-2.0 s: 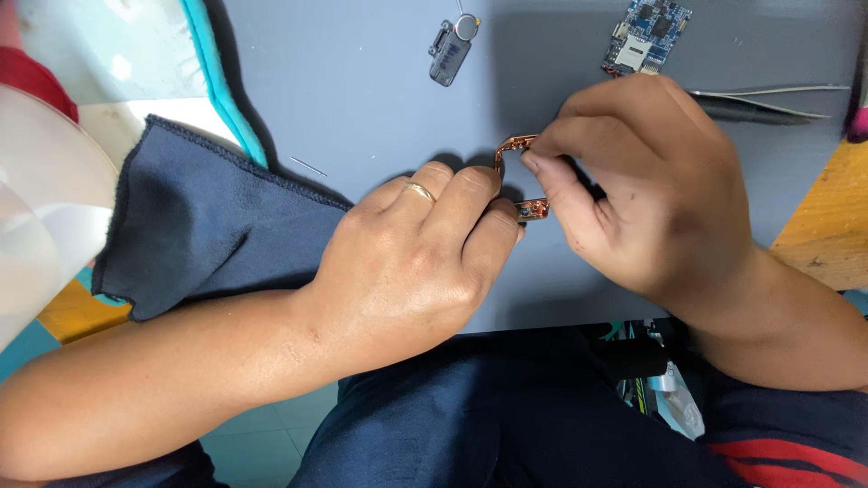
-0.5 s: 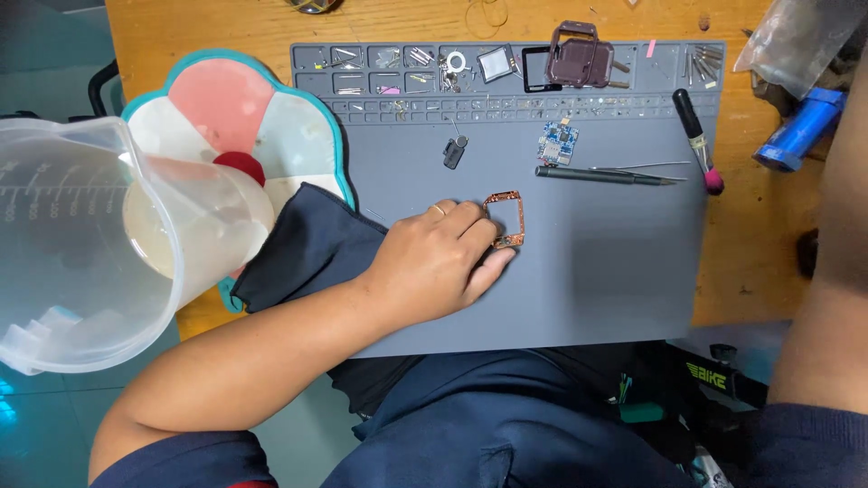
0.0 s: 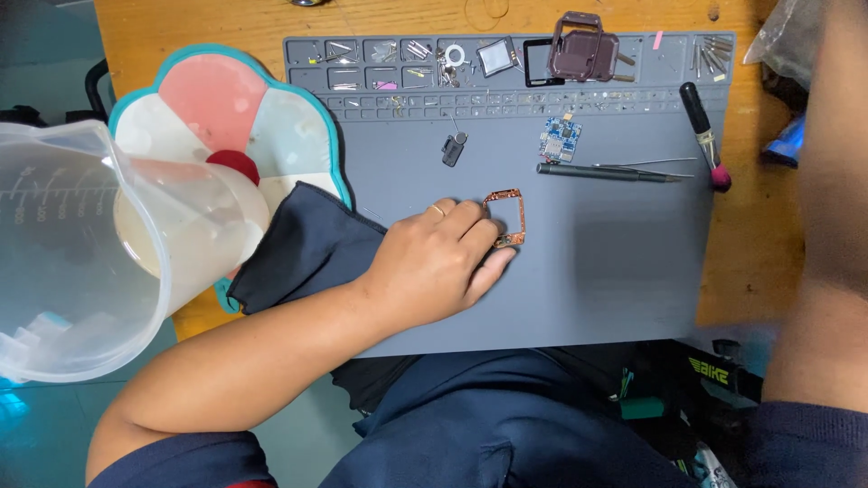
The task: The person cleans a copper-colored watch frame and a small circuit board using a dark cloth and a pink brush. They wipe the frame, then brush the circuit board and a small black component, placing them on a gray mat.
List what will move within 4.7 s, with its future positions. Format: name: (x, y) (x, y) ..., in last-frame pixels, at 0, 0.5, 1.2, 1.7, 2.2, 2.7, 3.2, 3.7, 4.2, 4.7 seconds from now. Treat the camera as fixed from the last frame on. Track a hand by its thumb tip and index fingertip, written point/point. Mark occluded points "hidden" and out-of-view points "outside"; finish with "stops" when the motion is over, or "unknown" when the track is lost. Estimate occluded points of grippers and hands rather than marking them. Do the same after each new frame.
small blue circuit board: (559, 138) (559, 138) (559, 138) (565, 137) (572, 144) (526, 199) (563, 214) (585, 212) (564, 246) hidden
dark navy cloth: (306, 247) (306, 247) (306, 247) (306, 247) (329, 252) (320, 243) (394, 379) (538, 225) (537, 232) (527, 227)
left hand: (509, 250)/(488, 238) (510, 242)/(501, 235) (533, 234)/(532, 222) (527, 263)/(505, 238) (358, 281)/(356, 286) (390, 291)/(384, 296) (345, 418)/(358, 395) (493, 255)/(543, 254) (528, 250)/(532, 239) (502, 239)/(490, 220)

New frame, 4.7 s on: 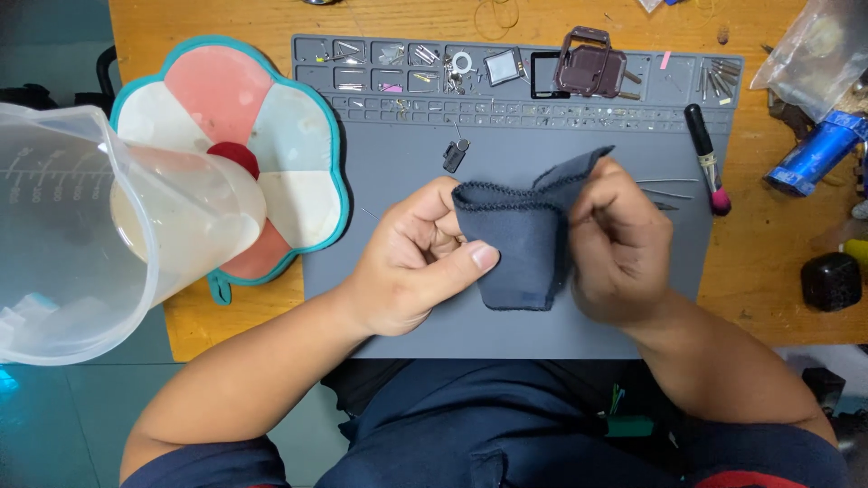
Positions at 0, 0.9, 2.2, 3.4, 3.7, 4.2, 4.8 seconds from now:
dark navy cloth: (518, 241) (549, 273) (559, 237) (551, 244) stops
left hand: (488, 253)/(477, 233) (515, 263)/(513, 241) (518, 259)/(520, 224) (511, 241)/(510, 223) (508, 233)/(512, 219) (507, 242)/(510, 222) (504, 250)/(512, 221)
right hand: (585, 209)/(571, 224) (534, 258)/(541, 238) (560, 240)/(568, 213) (535, 243)/(549, 222) (545, 248)/(548, 218) (557, 254)/(563, 214) (557, 276)/(564, 202)

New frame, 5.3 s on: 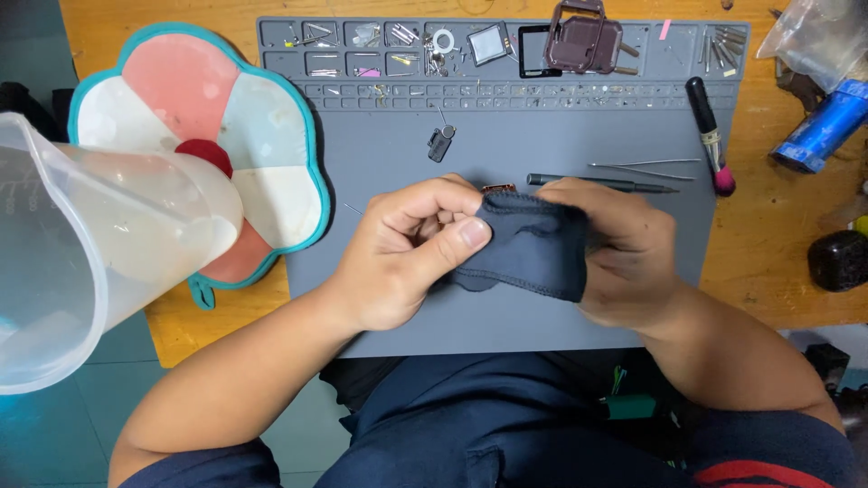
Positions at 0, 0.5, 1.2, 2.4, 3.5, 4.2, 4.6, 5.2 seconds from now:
dark navy cloth: (526, 247) (518, 238) (531, 227) (552, 237) (539, 256) (524, 269) (531, 265) (514, 263)
left hand: (480, 233)/(492, 231) (473, 218)/(485, 221) (492, 233)/(482, 176) (499, 241)/(491, 223) (502, 245)/(496, 251) (501, 249)/(493, 250) (500, 253)/(476, 262) (501, 247)/(495, 243)
right hand: (532, 242)/(529, 216) (531, 237)/(539, 231) (534, 222)/(547, 211) (569, 228)/(567, 225) (525, 239)/(541, 230) (506, 247)/(520, 245) (524, 237)/(513, 237) (528, 241)/(514, 243)

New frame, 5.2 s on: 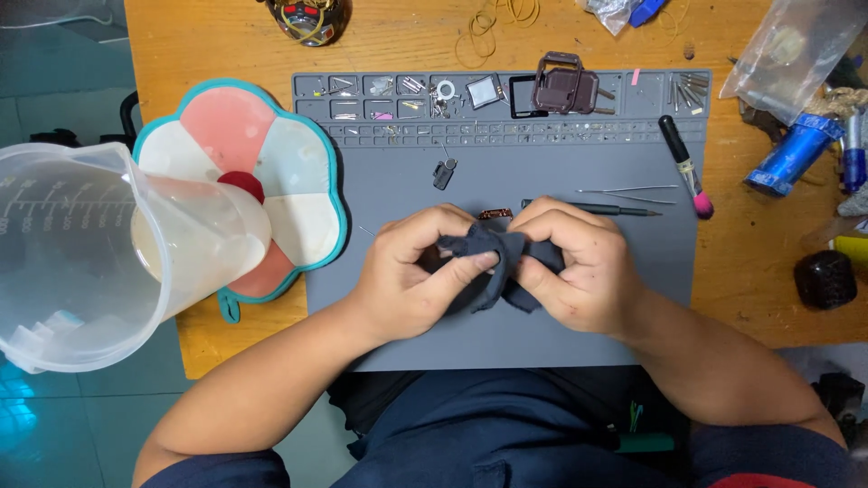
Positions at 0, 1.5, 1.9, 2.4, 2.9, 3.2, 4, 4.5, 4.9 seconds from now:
small blue circuit board: hidden (484, 218) hidden hidden hidden (459, 194) (463, 197) (554, 182) (609, 134)
dark navy cloth: (502, 263) (517, 248) (504, 248) (508, 235) (473, 237) (500, 227) (740, 290) (810, 373) (810, 373)
pink brush with black handle: (685, 165) (685, 165) (685, 165) (685, 165) (685, 165) (685, 165) (685, 165) (829, 78) outside
left hand: (489, 249)/(485, 245) (481, 260)/(484, 260) (463, 223)/(457, 242) (470, 227)/(474, 233) (476, 222)/(479, 228) (449, 204)/(455, 209) (442, 185)/(443, 193) (525, 199)/(517, 185) (570, 187)/(638, 11)
right hand: (514, 246)/(503, 248) (535, 216)/(523, 219) (532, 220)/(525, 221) (544, 205)/(532, 205) (544, 219)/(533, 209) (563, 231)/(560, 212) (748, 197)/(784, 156) (862, 129)/(863, 63) unknown

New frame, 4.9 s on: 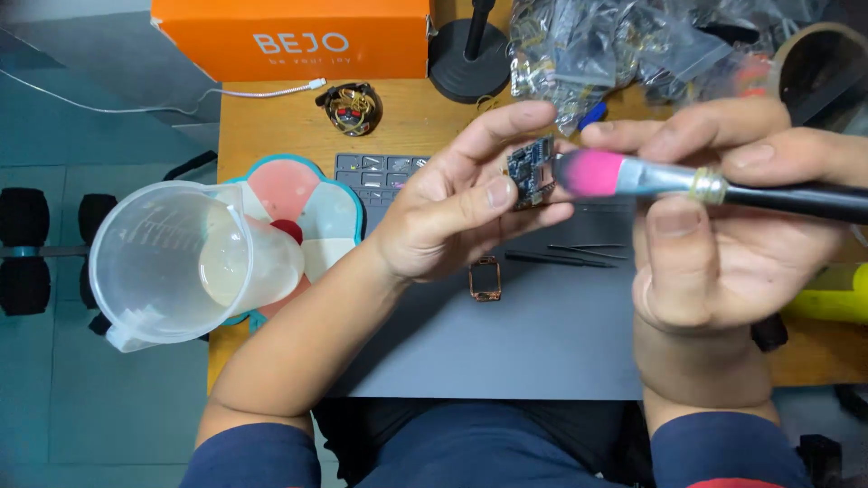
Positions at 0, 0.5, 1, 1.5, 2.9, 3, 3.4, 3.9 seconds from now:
small blue circuit board: (532, 172) (525, 178) (526, 185) (525, 204) (546, 222) (538, 226) (521, 206) (540, 233)
pink brush with black handle: (708, 187) (649, 242) (645, 257) (665, 260) (680, 284) (684, 256) (696, 252) (714, 260)
left hand: (510, 194)/(544, 117) (495, 187)/(552, 142) (492, 201)/(559, 155) (493, 197)/(548, 149) (515, 249)/(528, 131) (511, 260)/(519, 129) (529, 234)/(511, 151) (536, 240)/(557, 183)
right hand: (680, 194)/(745, 168) (605, 238)/(685, 221) (609, 255)/(684, 242) (624, 254)/(701, 237) (648, 274)/(712, 262) (648, 258)/(712, 248) (653, 264)/(719, 238) (699, 263)/(727, 245)

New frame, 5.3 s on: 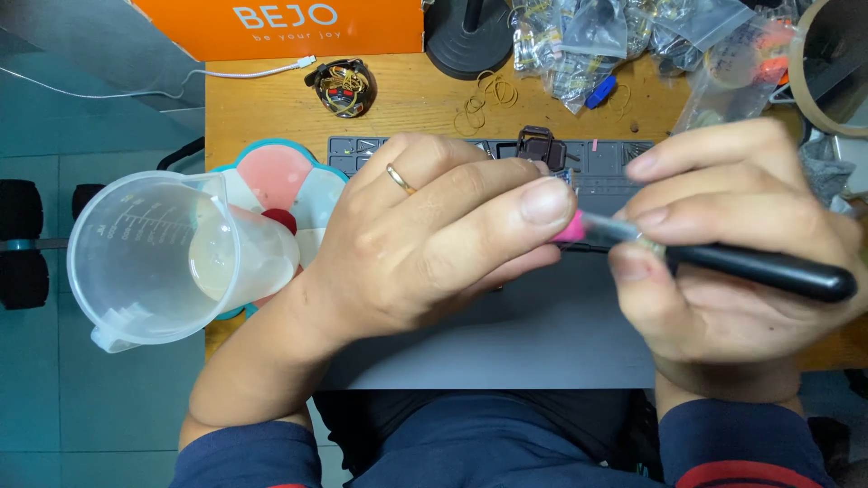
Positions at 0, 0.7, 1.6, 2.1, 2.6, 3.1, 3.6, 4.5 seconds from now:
small blue circuit board: hidden (553, 240) (551, 239) (553, 242) (528, 258) (533, 231) (523, 222) (526, 208)
pink brush with black handle: (685, 253) (733, 285) (728, 265) (748, 301) (706, 299) (746, 302) (672, 324) (672, 303)
left hand: (550, 247)/(548, 187) (559, 307)/(481, 160) (558, 300)/(486, 164) (550, 310)/(466, 141) (526, 325)/(479, 109) (517, 285)/(490, 100) (493, 263)/(507, 84) (501, 248)/(498, 72)
right hand: (628, 245)/(670, 229) (713, 294)/(732, 275) (690, 266)/(730, 249) (726, 320)/(739, 282) (688, 319)/(684, 285) (720, 336)/(722, 284) (630, 322)/(645, 287) (617, 293)/(635, 265)

